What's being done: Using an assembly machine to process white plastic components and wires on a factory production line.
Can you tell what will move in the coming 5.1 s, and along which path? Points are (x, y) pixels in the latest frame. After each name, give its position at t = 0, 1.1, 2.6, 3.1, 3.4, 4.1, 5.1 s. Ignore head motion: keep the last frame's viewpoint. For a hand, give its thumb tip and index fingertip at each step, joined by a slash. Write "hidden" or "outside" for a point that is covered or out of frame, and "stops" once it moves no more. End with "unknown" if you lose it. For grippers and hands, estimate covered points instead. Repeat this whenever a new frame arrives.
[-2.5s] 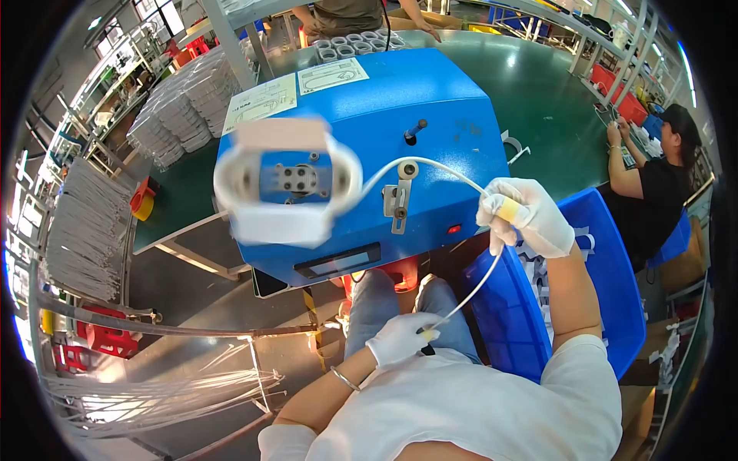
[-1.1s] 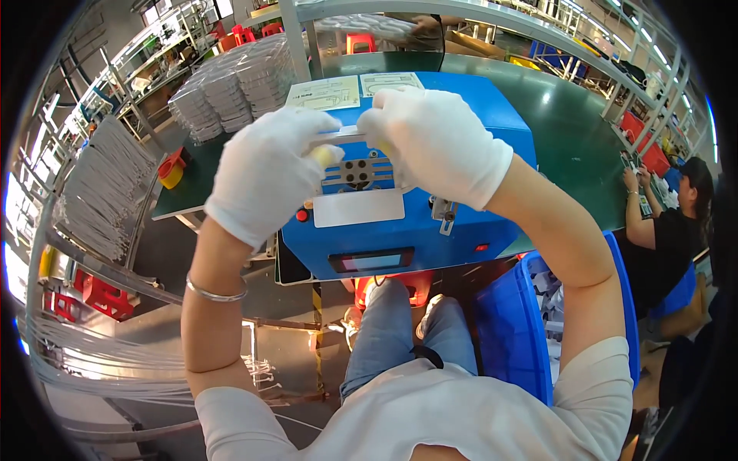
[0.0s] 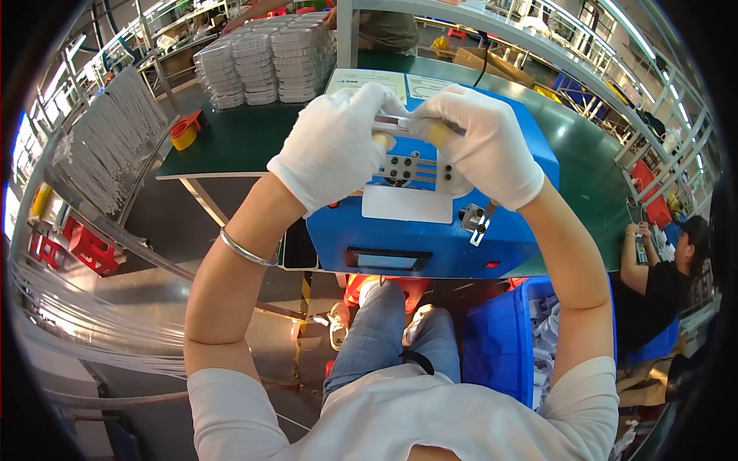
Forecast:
white cardboard cable holder: (408, 167) (407, 169) (570, 158) stops
white cable: (398, 127) (402, 138) (570, 158) stops
left hand: (377, 137)/(387, 113) (317, 186)/(319, 156) (387, 332)/(391, 327) (411, 335)/(410, 340) (412, 336)/(412, 341) (519, 293)/(533, 282) (523, 289)/(537, 285)
right hand: (432, 133)/(418, 122) (431, 146)/(417, 130) (546, 323)/(541, 326) (510, 341)/(519, 336) stops

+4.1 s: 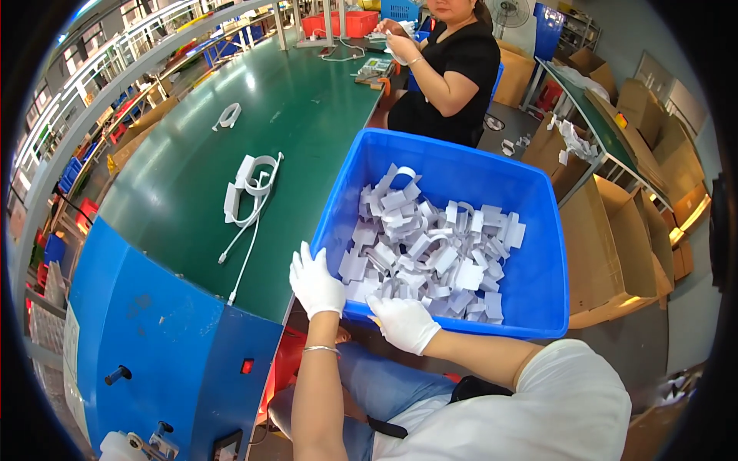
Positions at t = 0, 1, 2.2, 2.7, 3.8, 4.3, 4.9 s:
left hand: (326, 277)/(321, 250) (324, 271)/(328, 247) (323, 267)/(327, 249) (320, 276)/(326, 250) (318, 280)/(323, 255) (315, 277)/(321, 251) (311, 277)/(317, 251)
right hand: (375, 318)/(374, 301) (378, 312)/(381, 297) (381, 315)/(379, 298) (378, 318)/(375, 294) (388, 254)/(374, 271) (485, 224)/(490, 222) (493, 241)/(502, 239)

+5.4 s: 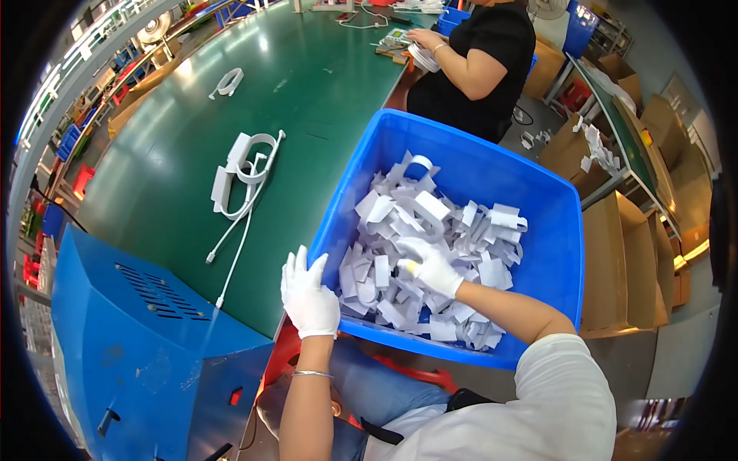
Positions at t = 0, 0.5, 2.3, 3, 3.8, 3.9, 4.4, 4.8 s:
white cardboard cable holder: hidden hidden hidden (439, 212) outside outside hidden hidden
left hand: (318, 286)/(323, 258) (319, 281)/(326, 257) (301, 291)/(310, 266) (325, 280)/(328, 258) outside outside unknown
right hand: (402, 262)/(400, 244) (484, 220)/(491, 224) (485, 234)/(488, 228) (466, 215)/(460, 209) outside outside unknown

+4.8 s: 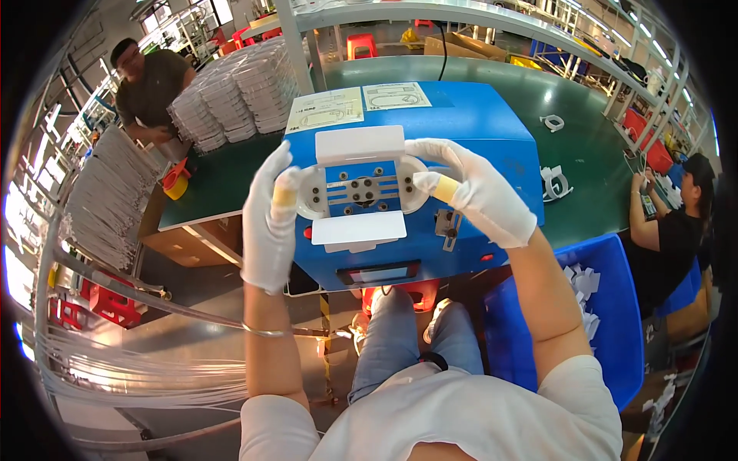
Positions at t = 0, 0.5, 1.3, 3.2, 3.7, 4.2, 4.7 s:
white cable: hidden hidden (145, 413) (453, 307) (506, 163) (444, 279) (467, 240)
left hand: (289, 176)/(290, 159) (360, 221)/(374, 215) unknown
right hand: (419, 171)/(408, 151) (361, 152)/(371, 144) (522, 208)/(510, 211) (531, 275)/(509, 278) (577, 244)/(579, 226) (512, 289)/(509, 276) (515, 248)/(513, 251)

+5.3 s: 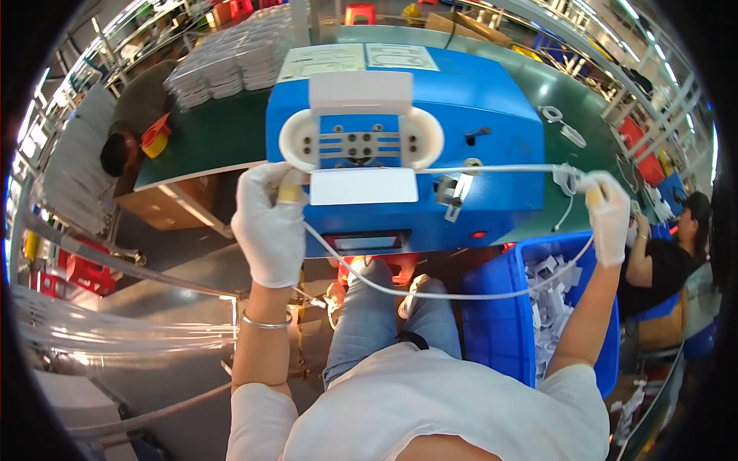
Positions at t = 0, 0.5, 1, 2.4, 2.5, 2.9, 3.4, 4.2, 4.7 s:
white cable: (507, 169) (528, 140) (513, 166) (438, 172) (427, 164) (414, 105) (345, 108) (357, 103) (360, 102)
left hand: (300, 170)/(287, 166) (278, 259)/(275, 234) (429, 322)/(437, 315) (435, 335)/(453, 313) (408, 345)/(431, 307) (393, 52)/(419, 53) (274, 115)/(289, 102) (323, 117)/(330, 100) (329, 118)/(332, 99)
right hand: (585, 177)/(579, 186) (574, 140)/(570, 146) (582, 185)/(581, 195) (513, 191)/(518, 195) (509, 176)/(519, 174) (407, 50)/(409, 39) (410, 120)/(403, 110) (383, 78)/(375, 79) (382, 69)/(372, 81)

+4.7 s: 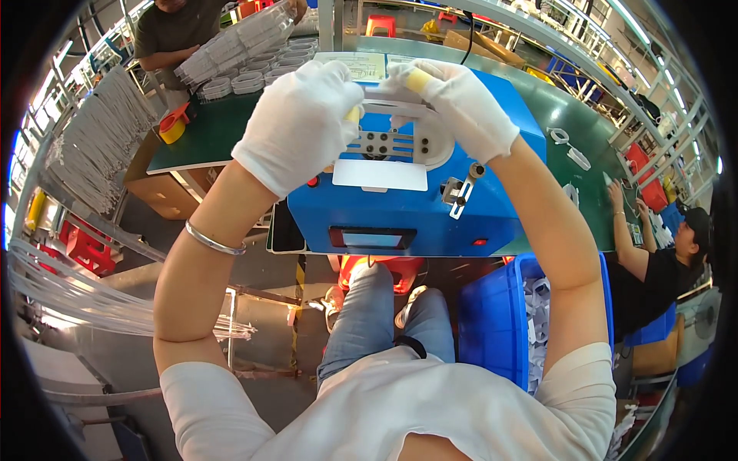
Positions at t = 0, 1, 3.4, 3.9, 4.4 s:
bunch of long white cables: (104, 305) (104, 305) (113, 305) (105, 286) (107, 331)
right hand: (400, 76)/(389, 87) (406, 111)/(397, 99) (569, 190)/(561, 186) unknown

